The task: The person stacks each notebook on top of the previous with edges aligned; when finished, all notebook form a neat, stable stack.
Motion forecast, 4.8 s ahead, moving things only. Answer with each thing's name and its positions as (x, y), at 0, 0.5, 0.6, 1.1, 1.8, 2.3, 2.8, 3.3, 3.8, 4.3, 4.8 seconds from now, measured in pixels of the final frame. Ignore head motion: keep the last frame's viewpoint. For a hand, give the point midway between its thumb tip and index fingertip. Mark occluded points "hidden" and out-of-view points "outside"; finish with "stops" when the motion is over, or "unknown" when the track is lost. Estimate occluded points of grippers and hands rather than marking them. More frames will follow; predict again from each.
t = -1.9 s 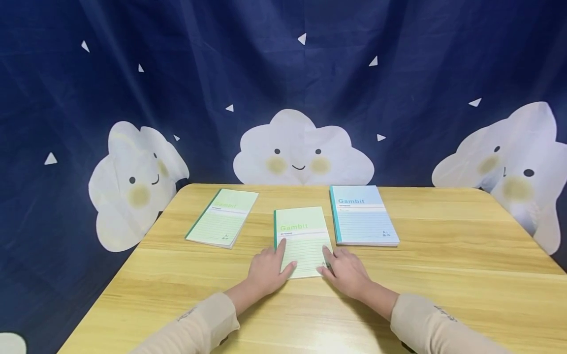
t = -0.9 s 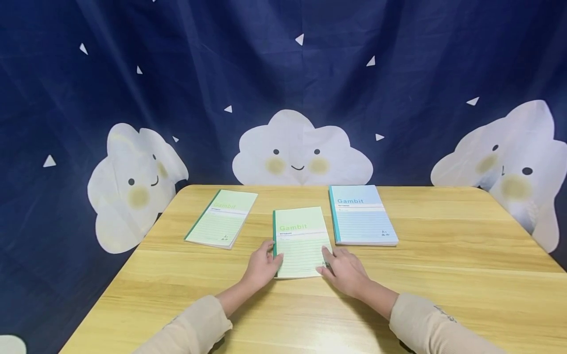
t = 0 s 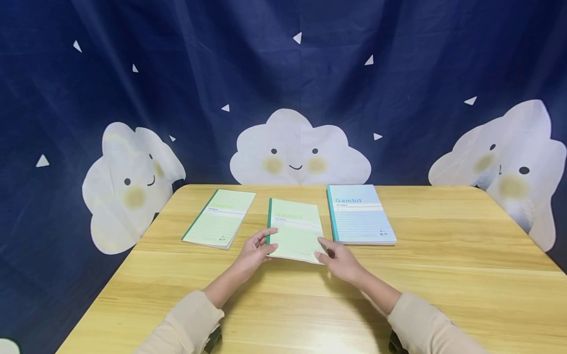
light green notebook: (295, 230) (302, 217) (305, 214) (331, 205) (360, 204) (363, 210) (360, 211) stops
left hand: (276, 239) (281, 230) (284, 228) (309, 220) (342, 217) (348, 222) (344, 224) (343, 226) (344, 226) (341, 227) (306, 227)
right hand: (315, 247) (326, 231) (330, 229) (356, 219) (386, 218) (389, 224) (384, 226) (381, 227) (382, 228) (384, 228) (370, 228)

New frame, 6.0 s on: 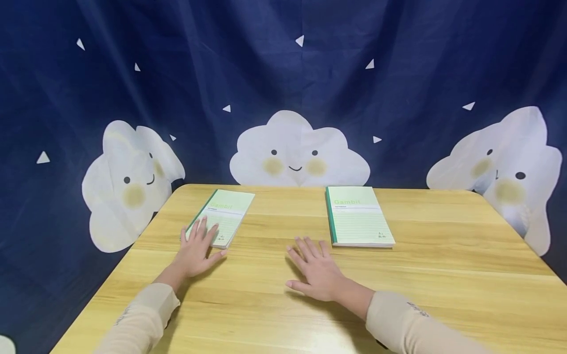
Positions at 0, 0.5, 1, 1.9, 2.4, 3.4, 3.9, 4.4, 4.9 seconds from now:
light green notebook: (220, 217) (220, 217) (220, 217) (226, 219) (235, 223) (254, 229) (263, 231) (274, 234) (283, 237)
left hand: (219, 239) (202, 238) (205, 243) (219, 252) (229, 258) (247, 267) unknown
right hand: (284, 266) (255, 266) (250, 254) unknown

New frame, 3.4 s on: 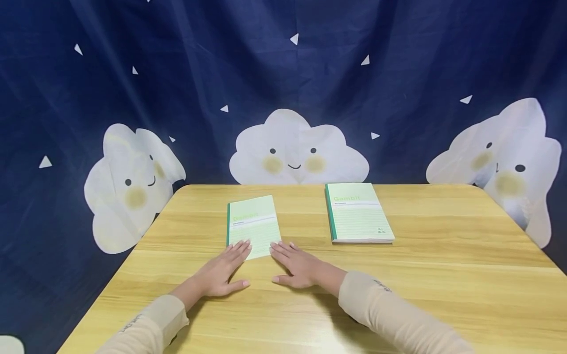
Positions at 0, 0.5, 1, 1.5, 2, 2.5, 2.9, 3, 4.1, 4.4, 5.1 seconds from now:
light green notebook: (253, 228) (263, 230) (273, 233) (282, 235) (287, 237) (287, 237) (287, 236) (287, 236) (291, 226) (297, 224) (327, 207)
right hand: (269, 265) (280, 270) (292, 274) unknown

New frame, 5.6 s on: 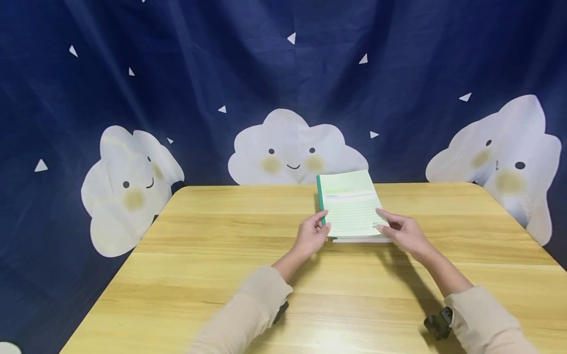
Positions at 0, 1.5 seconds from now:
left hand: (329, 218) (340, 226)

